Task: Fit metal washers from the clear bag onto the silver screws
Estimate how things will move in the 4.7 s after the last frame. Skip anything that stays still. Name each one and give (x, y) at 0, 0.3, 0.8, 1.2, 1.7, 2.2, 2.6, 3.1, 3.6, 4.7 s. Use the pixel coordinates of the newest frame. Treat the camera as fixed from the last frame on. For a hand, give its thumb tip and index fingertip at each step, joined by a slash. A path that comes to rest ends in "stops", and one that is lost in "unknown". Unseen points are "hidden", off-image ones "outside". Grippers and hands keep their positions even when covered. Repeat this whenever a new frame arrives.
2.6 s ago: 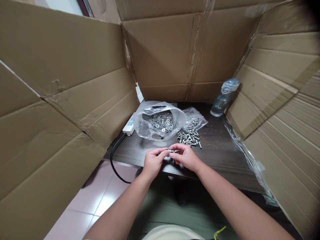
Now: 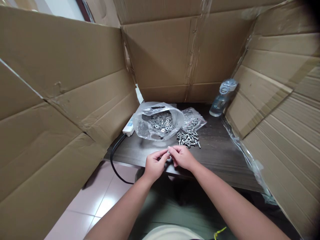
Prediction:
left hand: (169, 154)/(170, 151) (169, 154)/(169, 152) (168, 156)/(168, 153) (169, 160)/(170, 157) (167, 155)/(168, 153) (157, 145)/(157, 145) (155, 137)/(154, 137) (154, 145)/(160, 144) (160, 145)/(166, 145) (151, 145)/(154, 148)
right hand: (169, 148)/(171, 158) (170, 153)/(170, 154) (168, 155)/(170, 158) (168, 153)/(174, 162) (168, 152)/(171, 160) (173, 143)/(171, 151) (173, 144)/(171, 151) (168, 152)/(168, 153) (168, 153)/(163, 152) (162, 135)/(161, 133)

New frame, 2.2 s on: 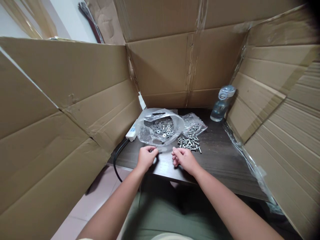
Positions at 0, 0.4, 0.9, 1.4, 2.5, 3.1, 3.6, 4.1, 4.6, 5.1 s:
silver screw: hidden hidden (162, 156) (164, 157) hidden (154, 146) stops
metal washer: hidden hidden hidden hidden hidden (156, 140) (154, 146) hidden hidden hidden
left hand: (159, 149)/(159, 149) (157, 142)/(156, 141) (156, 149)/(161, 149) (161, 150)/(167, 149) (153, 150)/(155, 152) (153, 148)/(155, 146) (154, 149)/(157, 148) stops
right hand: (174, 148)/(172, 156) (174, 149)/(172, 156) (169, 157)/(169, 157) (169, 158)/(164, 157) (164, 140)/(163, 138) (157, 140)/(155, 138) (158, 148)/(153, 150) (169, 137)/(166, 138) (168, 140)/(167, 139) (160, 135)/(161, 135)

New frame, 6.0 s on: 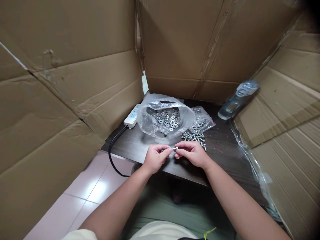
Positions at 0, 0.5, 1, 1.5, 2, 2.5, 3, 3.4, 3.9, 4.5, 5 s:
right hand: (178, 152)/(175, 148) (177, 144)/(177, 156) (178, 142)/(176, 154) (176, 145)/(175, 151) (176, 148)/(173, 145) (174, 153)/(172, 146) (173, 150)/(174, 151) (174, 147)/(174, 153) (179, 141)/(175, 151) (172, 153)/(172, 146) (172, 152)/(172, 150)

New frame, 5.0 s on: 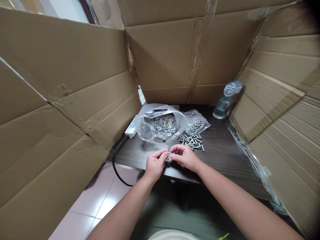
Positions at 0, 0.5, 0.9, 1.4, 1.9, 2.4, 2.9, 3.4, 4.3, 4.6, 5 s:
left hand: (168, 152)/(170, 153) (169, 152)/(170, 152) (168, 152)/(170, 153) (169, 153)/(170, 152) (170, 154)/(170, 152) (170, 154)/(170, 153) (170, 155)/(170, 152) (170, 154)/(170, 152) (170, 154)/(172, 152) (172, 157)/(174, 153) (175, 162)/(178, 155)
right hand: (169, 155)/(170, 154) (170, 152)/(172, 156) (169, 156)/(170, 153) (170, 154)/(170, 155) (170, 154)/(170, 155) (171, 154)/(171, 154) (172, 155)/(171, 153) (172, 156)/(171, 153) (172, 154)/(171, 151) (171, 151)/(173, 160) (172, 152)/(177, 160)

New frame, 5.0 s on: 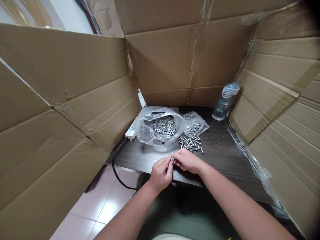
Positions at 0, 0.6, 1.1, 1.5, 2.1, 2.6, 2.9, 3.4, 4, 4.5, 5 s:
silver screw: hidden hidden hidden (162, 159) (163, 156) (164, 154) (162, 153) (159, 153) (159, 152) stops
metal washer: hidden hidden hidden hidden hidden hidden hidden hidden hidden (167, 133) (159, 148)
left hand: (173, 164)/(176, 157) (164, 156)/(165, 156) (153, 141)/(154, 141) (157, 151)/(163, 150) (170, 157)/(171, 154) (163, 155)/(163, 154) (161, 155)/(161, 154) (160, 155)/(160, 154) (160, 153)/(160, 153) (159, 152)/(159, 152) (157, 152)/(158, 150)
right hand: (170, 154)/(176, 162) (176, 143)/(174, 157) (175, 144)/(173, 154) (165, 163)/(166, 162) (173, 157)/(167, 156) (166, 135)/(164, 136) unknown

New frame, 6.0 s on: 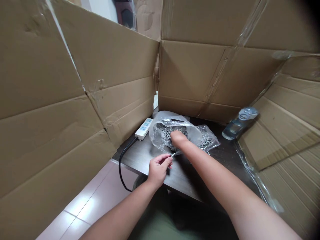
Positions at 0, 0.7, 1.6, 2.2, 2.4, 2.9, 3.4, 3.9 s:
silver screw: (173, 155) (172, 156) (181, 163) stops
small metal nut: hidden (174, 137) (184, 164) stops
left hand: (173, 158)/(171, 156) (172, 158)/(171, 156) (181, 163)/(182, 164) stops

